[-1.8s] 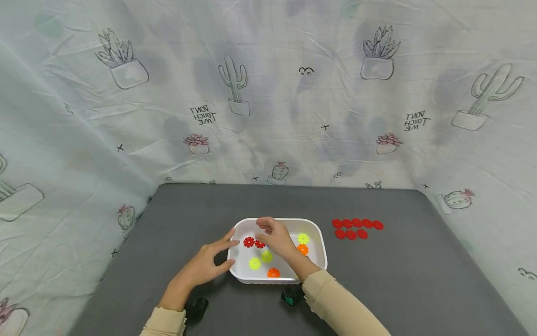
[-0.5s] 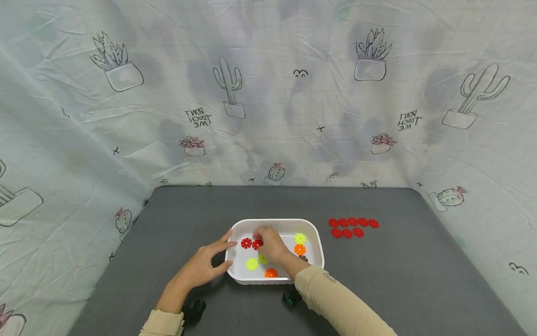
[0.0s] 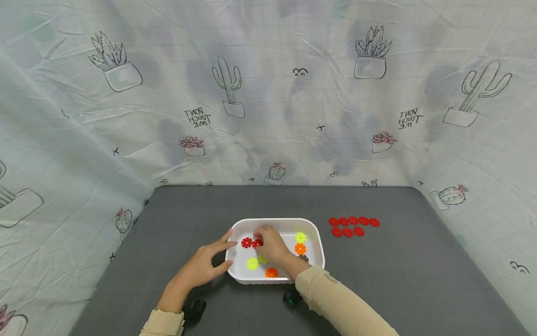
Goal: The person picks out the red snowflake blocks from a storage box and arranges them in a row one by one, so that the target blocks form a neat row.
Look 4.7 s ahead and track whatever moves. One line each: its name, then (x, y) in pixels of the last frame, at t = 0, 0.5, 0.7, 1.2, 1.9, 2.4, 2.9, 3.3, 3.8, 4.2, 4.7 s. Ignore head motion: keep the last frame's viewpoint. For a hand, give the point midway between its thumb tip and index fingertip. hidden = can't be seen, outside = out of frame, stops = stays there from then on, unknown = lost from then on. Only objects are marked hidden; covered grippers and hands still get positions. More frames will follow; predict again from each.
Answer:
red snowflake block: (257, 244) (257, 244) (257, 244) (257, 239) (285, 227) (337, 226) (369, 228) stops
right hand: (252, 244) (251, 246) (250, 248) (252, 241) (283, 229) (336, 225) (371, 229) (373, 231) (373, 230) (369, 227) (347, 221)

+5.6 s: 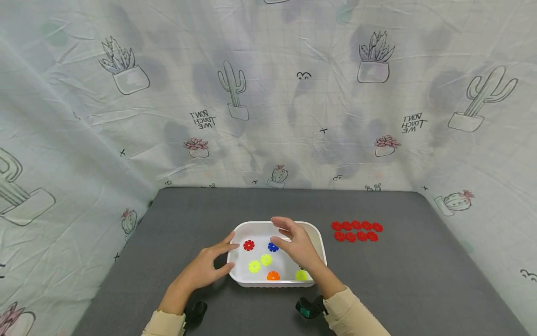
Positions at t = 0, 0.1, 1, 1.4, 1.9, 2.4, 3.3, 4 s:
red snowflake block: (249, 245) (249, 245) (249, 245) (248, 246) (249, 246) (248, 246) (248, 243) (297, 232)
right hand: (269, 230) (262, 231) (243, 241) (244, 244) (245, 246) (243, 249) (244, 244) (295, 233)

